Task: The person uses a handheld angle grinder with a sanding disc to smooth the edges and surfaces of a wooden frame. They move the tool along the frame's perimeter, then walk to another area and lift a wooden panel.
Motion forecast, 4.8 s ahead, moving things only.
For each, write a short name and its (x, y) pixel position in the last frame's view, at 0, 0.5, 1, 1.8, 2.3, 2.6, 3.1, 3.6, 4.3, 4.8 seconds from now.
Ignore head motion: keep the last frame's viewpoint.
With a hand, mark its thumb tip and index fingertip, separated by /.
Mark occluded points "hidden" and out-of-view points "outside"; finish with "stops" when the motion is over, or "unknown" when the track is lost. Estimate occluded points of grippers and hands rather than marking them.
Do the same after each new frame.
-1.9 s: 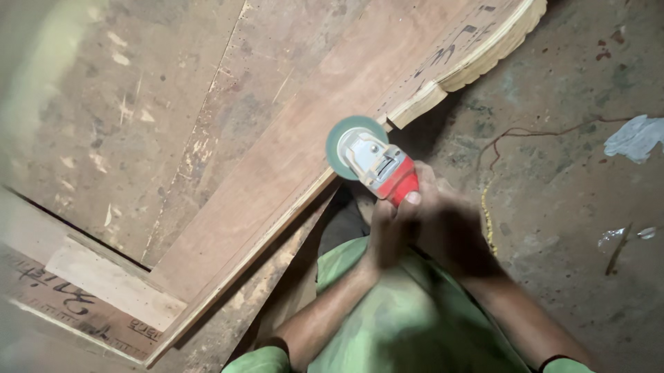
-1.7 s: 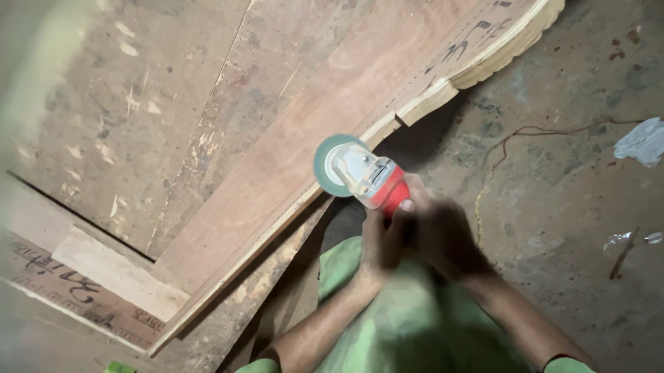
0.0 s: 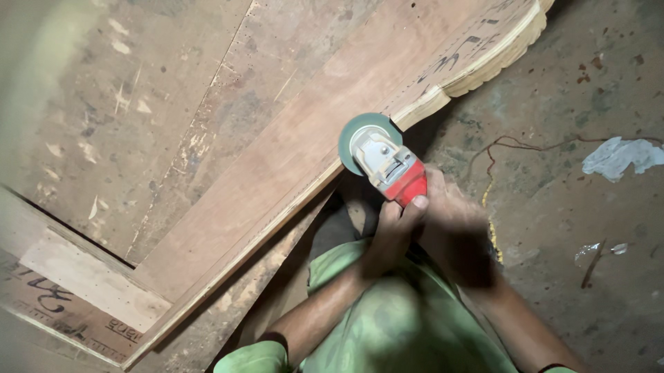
red angle grinder with sanding disc: (390, 168) (363, 186) (323, 212) (284, 254) (204, 320) (174, 360) outside outside (159, 370) outside
left hand: (421, 201)/(429, 203) (398, 214)/(401, 200) (360, 273)/(353, 233) (355, 315)/(331, 263) (188, 370)/(187, 363) outside/(82, 372) (91, 324)/(75, 316) stops
right hand: (412, 203)/(425, 168) (384, 224)/(400, 187) (327, 259)/(348, 219) (288, 297)/(287, 262) (220, 351)/(216, 314) outside/(183, 353) outside outside/(168, 372) outside/(170, 372) outside

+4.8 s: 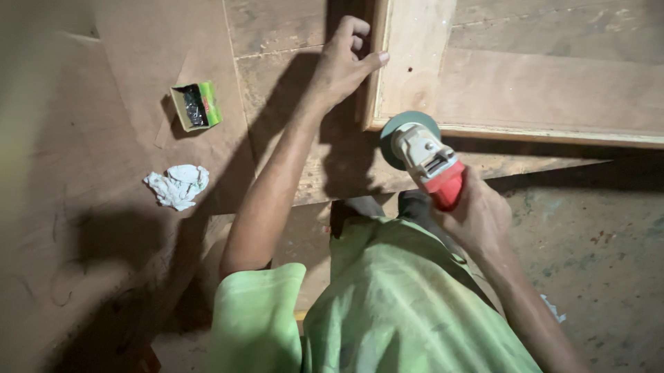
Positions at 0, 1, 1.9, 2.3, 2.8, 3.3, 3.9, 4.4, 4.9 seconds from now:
red angle grinder with sanding disc: (433, 166) (472, 174) (654, 188) (609, 180) outside outside (659, 181) outside outside
left hand: (386, 56)/(366, 32) (382, 56)/(370, 36) (381, 52)/(367, 29) (463, 81)/(457, 58) (461, 79)/(448, 65) (464, 76)/(448, 68) (460, 76)/(443, 70) (457, 77)/(440, 72) (449, 75)/(436, 76)
right hand: (429, 206)/(460, 180) (473, 220)/(507, 186) (626, 223)/outside (604, 222)/(635, 194) outside outside (653, 223)/outside outside outside

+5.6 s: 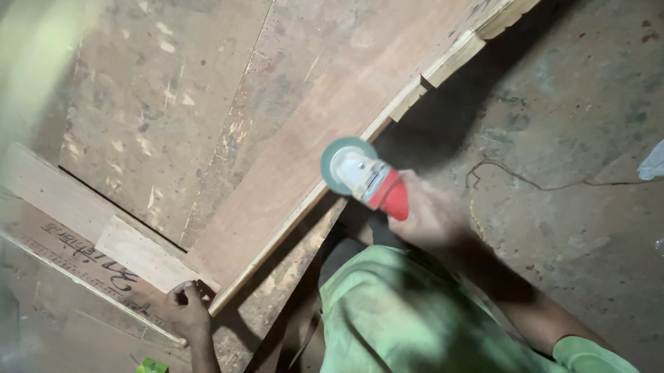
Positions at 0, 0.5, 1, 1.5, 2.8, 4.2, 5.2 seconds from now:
red angle grinder with sanding disc: (371, 181) (369, 189) (381, 174) (381, 174) (381, 171) (392, 159) (373, 185)
right hand: (391, 202)/(398, 180) (396, 212)/(401, 187) (399, 212)/(408, 178) (400, 214)/(409, 179) (399, 210)/(411, 173) (413, 195)/(420, 167) (379, 229)/(393, 194)

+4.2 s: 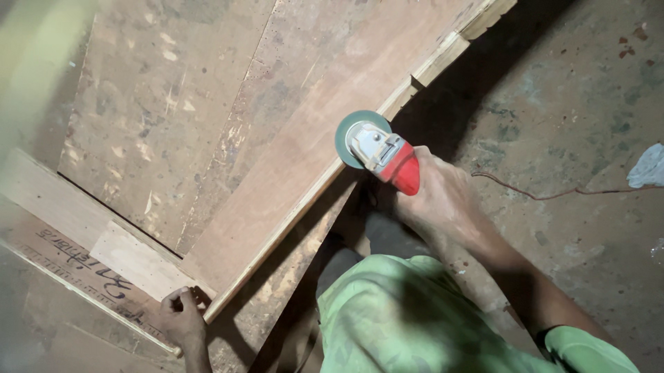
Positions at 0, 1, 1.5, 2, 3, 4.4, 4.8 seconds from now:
red angle grinder with sanding disc: (386, 154) (368, 182) (281, 282) (293, 271) (399, 211) (254, 361) (282, 332)
left hand: (184, 289)/(185, 293) (184, 288)/(183, 291) (169, 301)/(166, 297) (178, 299)/(171, 296) (216, 325)/(198, 324) unknown
right hand: (407, 189)/(413, 162) (375, 225)/(387, 189) (309, 313)/(307, 275) (318, 302)/(317, 266) (400, 253)/(410, 226) outside/(262, 354) (299, 361)/(298, 335)

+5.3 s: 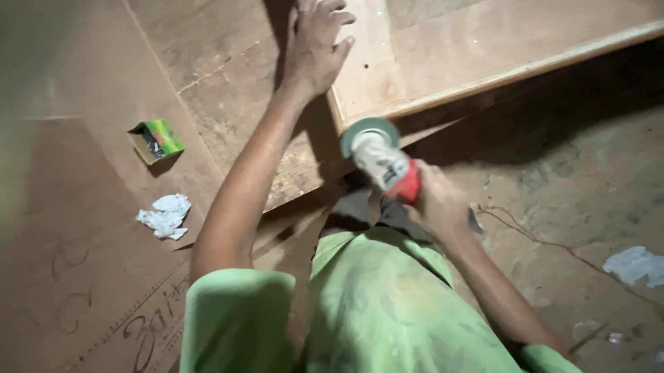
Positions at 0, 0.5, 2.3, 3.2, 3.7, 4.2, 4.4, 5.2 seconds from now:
red angle grinder with sanding disc: (389, 169) (511, 136) outside (426, 31) (401, 95) outside (396, 54) (399, 48)
yellow and red power cord: (493, 212) (493, 212) (493, 212) (644, 31) (632, 34) (639, 6) (649, 21) (653, 19)
left hand: (354, 42)/(350, 20) (351, 41)/(350, 21) (508, 167)/(507, 137) (632, 94)/(641, 98) (636, 79)/(637, 86) (649, 68)/(653, 74) (648, 80)/(652, 80) (651, 81)/(658, 80)
right hand: (407, 204)/(420, 160) (494, 176)/(532, 149) outside (481, 46)/outside (448, 81)/(420, 52) (437, 8)/outside (451, 48)/(429, 15) (452, 44)/(432, 14)

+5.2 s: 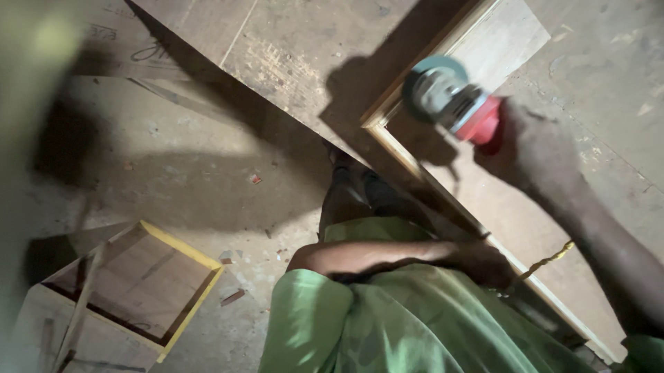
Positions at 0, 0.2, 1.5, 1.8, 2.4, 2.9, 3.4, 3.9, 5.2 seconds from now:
red angle grinder with sanding disc: (462, 107) (427, 135) (476, 101) (422, 135) (539, 38) outside outside outside outside
yellow and red power cord: (542, 263) (537, 265) (543, 262) (535, 265) (600, 257) (636, 243) outside outside hidden
left hand: (504, 289)/(506, 292) (501, 289)/(503, 293) (505, 287)/(506, 293) (502, 287)/(503, 292) (567, 285)/(558, 287) (612, 273)/(587, 276) (628, 264)/(598, 269) (648, 236)/(624, 244) (609, 248)/(595, 249)
right hand: (484, 147)/(500, 117) (456, 164)/(470, 132) (485, 142)/(504, 107) (449, 168)/(459, 129) (549, 89)/(575, 49) (623, 18)/outside (624, 24)/outside outside outside

